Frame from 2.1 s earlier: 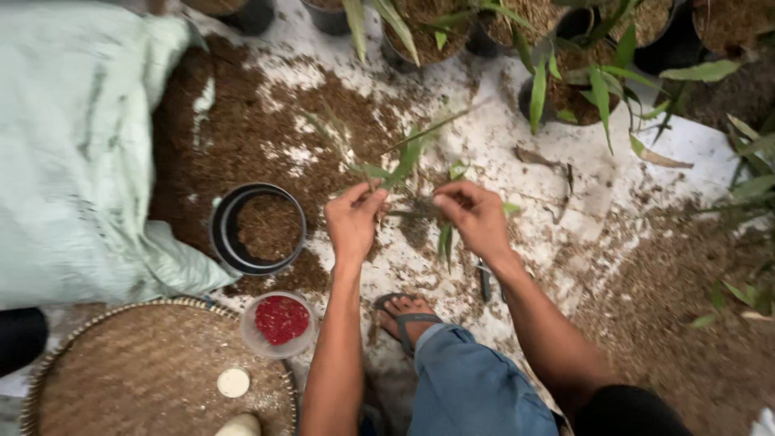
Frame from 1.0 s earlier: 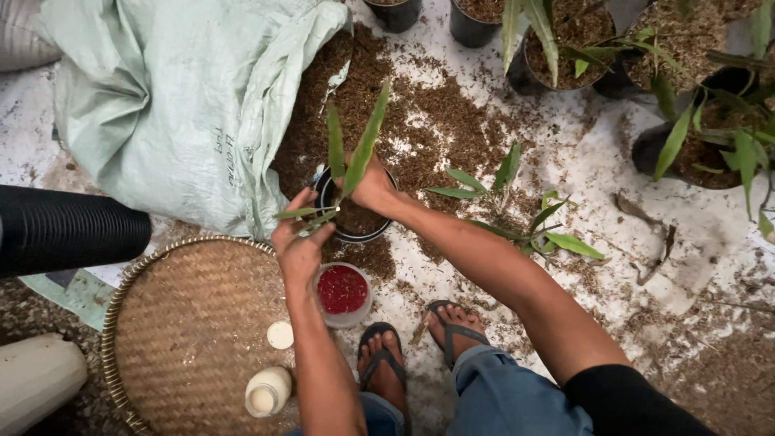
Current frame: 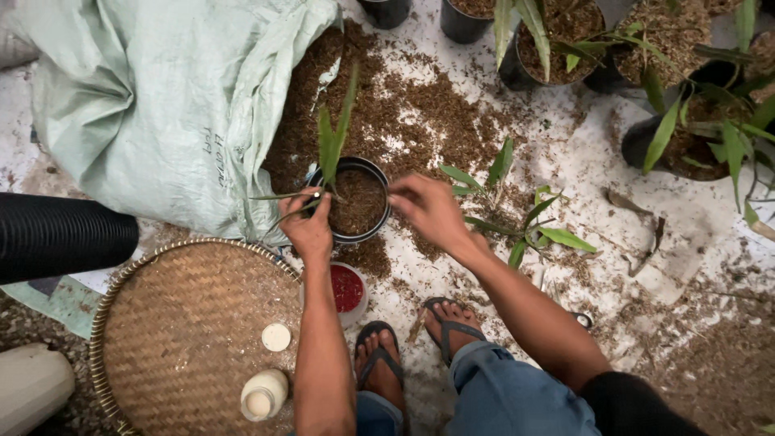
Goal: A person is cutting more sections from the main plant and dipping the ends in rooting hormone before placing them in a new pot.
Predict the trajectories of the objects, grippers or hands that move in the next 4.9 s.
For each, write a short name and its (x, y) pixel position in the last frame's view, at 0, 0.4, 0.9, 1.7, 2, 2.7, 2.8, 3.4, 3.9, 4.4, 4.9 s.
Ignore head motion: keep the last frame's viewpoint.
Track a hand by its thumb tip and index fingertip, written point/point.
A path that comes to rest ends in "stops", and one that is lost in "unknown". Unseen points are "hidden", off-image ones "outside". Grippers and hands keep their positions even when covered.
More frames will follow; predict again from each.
plant cutting with two long upright leaves: (325, 182) (357, 187) (402, 184) (417, 175) (417, 175) (350, 163) (334, 175) (318, 186) (316, 184) (300, 186) (304, 182)
plant cutting with short dark leaves: (482, 184) (482, 184) (482, 184) (504, 154) (479, 152) (467, 139) (416, 151) (362, 210) (361, 215) (348, 225) (341, 217)
branched plant cutting with bright leaves: (528, 230) (528, 230) (538, 238) (498, 233) stops
left hand: (331, 203)/(321, 198) (339, 198)/(325, 197) (343, 199)/(328, 193) (346, 220)/(310, 205) (366, 215)/(327, 195) (342, 185)/(332, 181) (328, 192)/(320, 187) (334, 205)/(329, 210) (333, 203)/(320, 207) (334, 206)/(319, 212) (330, 202)/(303, 212)
right hand: (392, 211)/(390, 200) (538, 264)/(542, 252) (571, 256)/(572, 248) (513, 186)/(516, 182) (496, 182)/(501, 180) (468, 176)/(476, 164) (414, 191)/(424, 175) (369, 221)/(380, 223) (367, 230)/(374, 228) (366, 239)/(350, 230) (348, 238)/(364, 230)

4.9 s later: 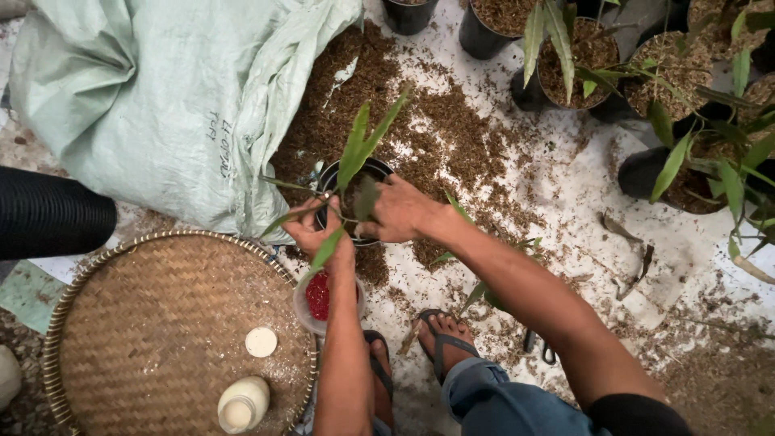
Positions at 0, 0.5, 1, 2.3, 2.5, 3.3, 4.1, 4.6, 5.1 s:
plant cutting with two long upright leaves: (341, 179) (353, 174) (359, 176) (358, 179) (363, 185) (358, 186) (322, 192) stops
plant cutting with short dark leaves: (348, 220) (359, 220) (354, 222) (349, 218) (350, 225) (353, 224) (344, 232) (338, 237) (339, 231)
branched plant cutting with bright leaves: (487, 242) (487, 242) (487, 242) (487, 242) (487, 242) (514, 231) (371, 178) (383, 180) (361, 179)
left hand: (338, 204)/(309, 212) (344, 201)/(322, 217) (337, 201)/(327, 214) (369, 239)/(354, 231) (370, 238)/(357, 231) (371, 237)/(357, 230) (365, 234)/(353, 232) (359, 239)/(345, 229) (360, 236)/(349, 235)
right hand: (356, 242)/(371, 235) (364, 238)/(381, 238) (361, 237)/(370, 233) (437, 212)/(413, 199) (545, 223)/(539, 211) (529, 240)/(529, 234) (383, 199)/(382, 196) (403, 199)/(400, 199) (376, 191)/(377, 194)

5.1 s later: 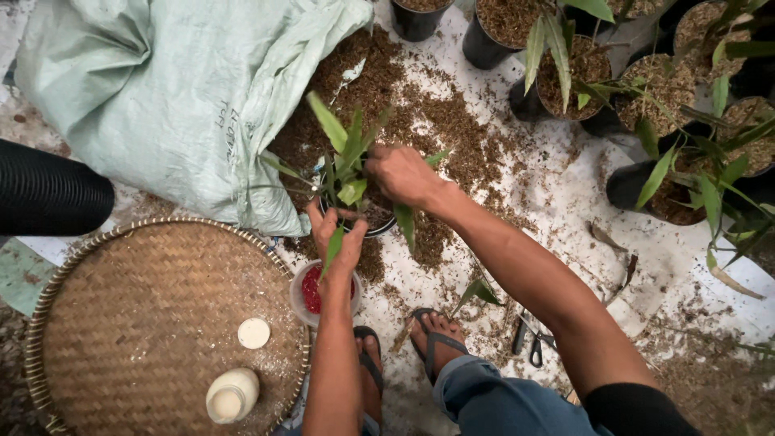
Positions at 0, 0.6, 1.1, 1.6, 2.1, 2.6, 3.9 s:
left hand: (359, 227)/(349, 226) (359, 220)/(353, 221) (361, 217)/(353, 219) (364, 214)/(341, 209) (365, 223)/(338, 204) (360, 226)/(325, 221) (399, 195)/(402, 194)
right hand: (378, 184)/(379, 186) (386, 199)/(389, 201) (386, 189)/(379, 186) (383, 188)/(384, 181) (375, 194)/(375, 189) (382, 193)/(383, 191) (385, 180)/(388, 179)

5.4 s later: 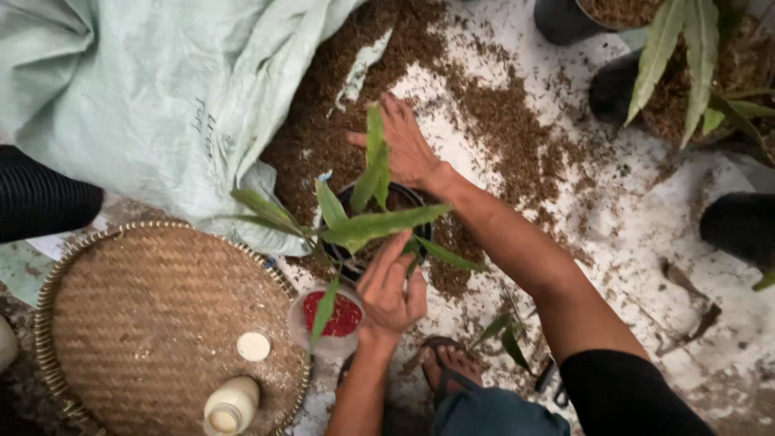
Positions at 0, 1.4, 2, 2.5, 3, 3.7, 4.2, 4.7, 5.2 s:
branched plant cutting with bright leaves: (381, 212) (369, 216) (375, 213) (369, 213) (373, 213) (370, 202) (380, 197) (386, 195) (376, 204)
left hand: (413, 275)/(417, 269) (404, 283)/(405, 279) (410, 293)/(406, 269) (405, 285)/(409, 269) (406, 288)/(410, 282) (406, 286)/(404, 289) (414, 285)/(417, 283) (418, 286)/(418, 284) (410, 287)/(413, 272)
right hand: (356, 162)/(347, 141) (378, 239)/(356, 241) (315, 95)/(319, 29) (267, 188)/(245, 115) (325, 137)/(299, 111) (402, 254)/(382, 194) (368, 249)/(333, 241) (363, 251)/(351, 246) (417, 217)/(401, 215)

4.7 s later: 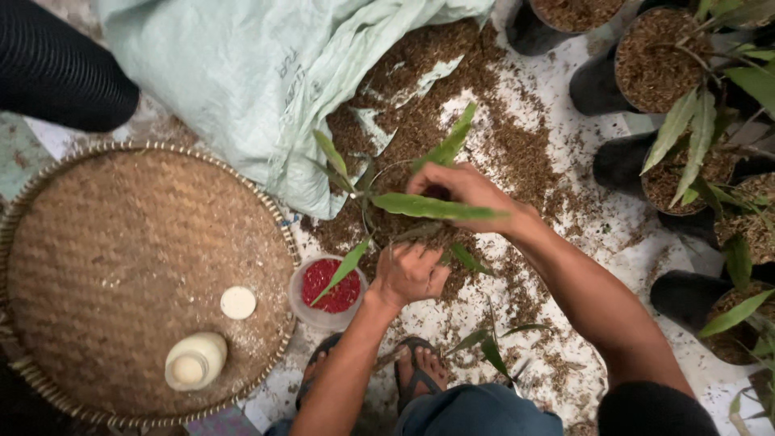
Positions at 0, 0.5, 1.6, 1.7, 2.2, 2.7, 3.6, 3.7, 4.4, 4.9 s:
plant cutting with short dark leaves: (375, 240) (379, 234) (383, 239) (388, 237) (387, 233) (385, 237) (385, 232) (390, 227) (379, 228) (381, 225)
left hand: (436, 269)/(435, 268) (435, 265)/(444, 251) (442, 266)/(443, 251) (444, 263)/(446, 250) (434, 260)/(443, 249) (434, 263)/(440, 253) (426, 254)/(434, 251) (425, 254)/(433, 251) (418, 249)/(425, 246) (416, 248)/(427, 234)
right hand: (422, 213)/(410, 206) (477, 196)/(466, 189) (468, 168)/(441, 181) (489, 163)/(446, 171) (468, 173)/(440, 172) (490, 166)/(445, 161) (480, 179)/(436, 169) (495, 175)/(455, 159) (462, 192)/(441, 187) (440, 243)/(444, 238)

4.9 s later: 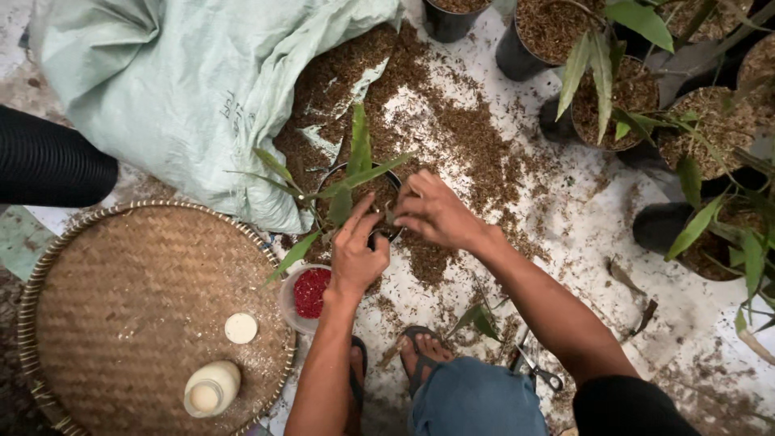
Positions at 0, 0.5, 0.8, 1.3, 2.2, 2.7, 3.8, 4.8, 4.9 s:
plant cutting with two long upright leaves: (317, 194) (317, 194) (317, 194) (317, 194) (317, 194) (317, 194) (327, 177) (336, 172) (335, 173)
branched plant cutting with bright leaves: (363, 182) (362, 182) (367, 177) (367, 177) (370, 161) (371, 158) (370, 151) stops
left hand: (376, 241)/(382, 227) (387, 231)/(388, 223) (381, 223)/(383, 220) (391, 224)/(386, 220) (343, 235)/(321, 206) (346, 237)/(323, 206) (345, 236)/(325, 211) (346, 245)/(336, 215) (340, 240)/(340, 207)
right hand: (396, 232)/(399, 227) (387, 232)/(389, 227) (415, 217)/(408, 216) (409, 201)/(418, 205) (368, 187)/(371, 195) (367, 209)/(363, 212) (350, 247)/(341, 215) (374, 230)/(351, 223) (377, 228)/(351, 223)

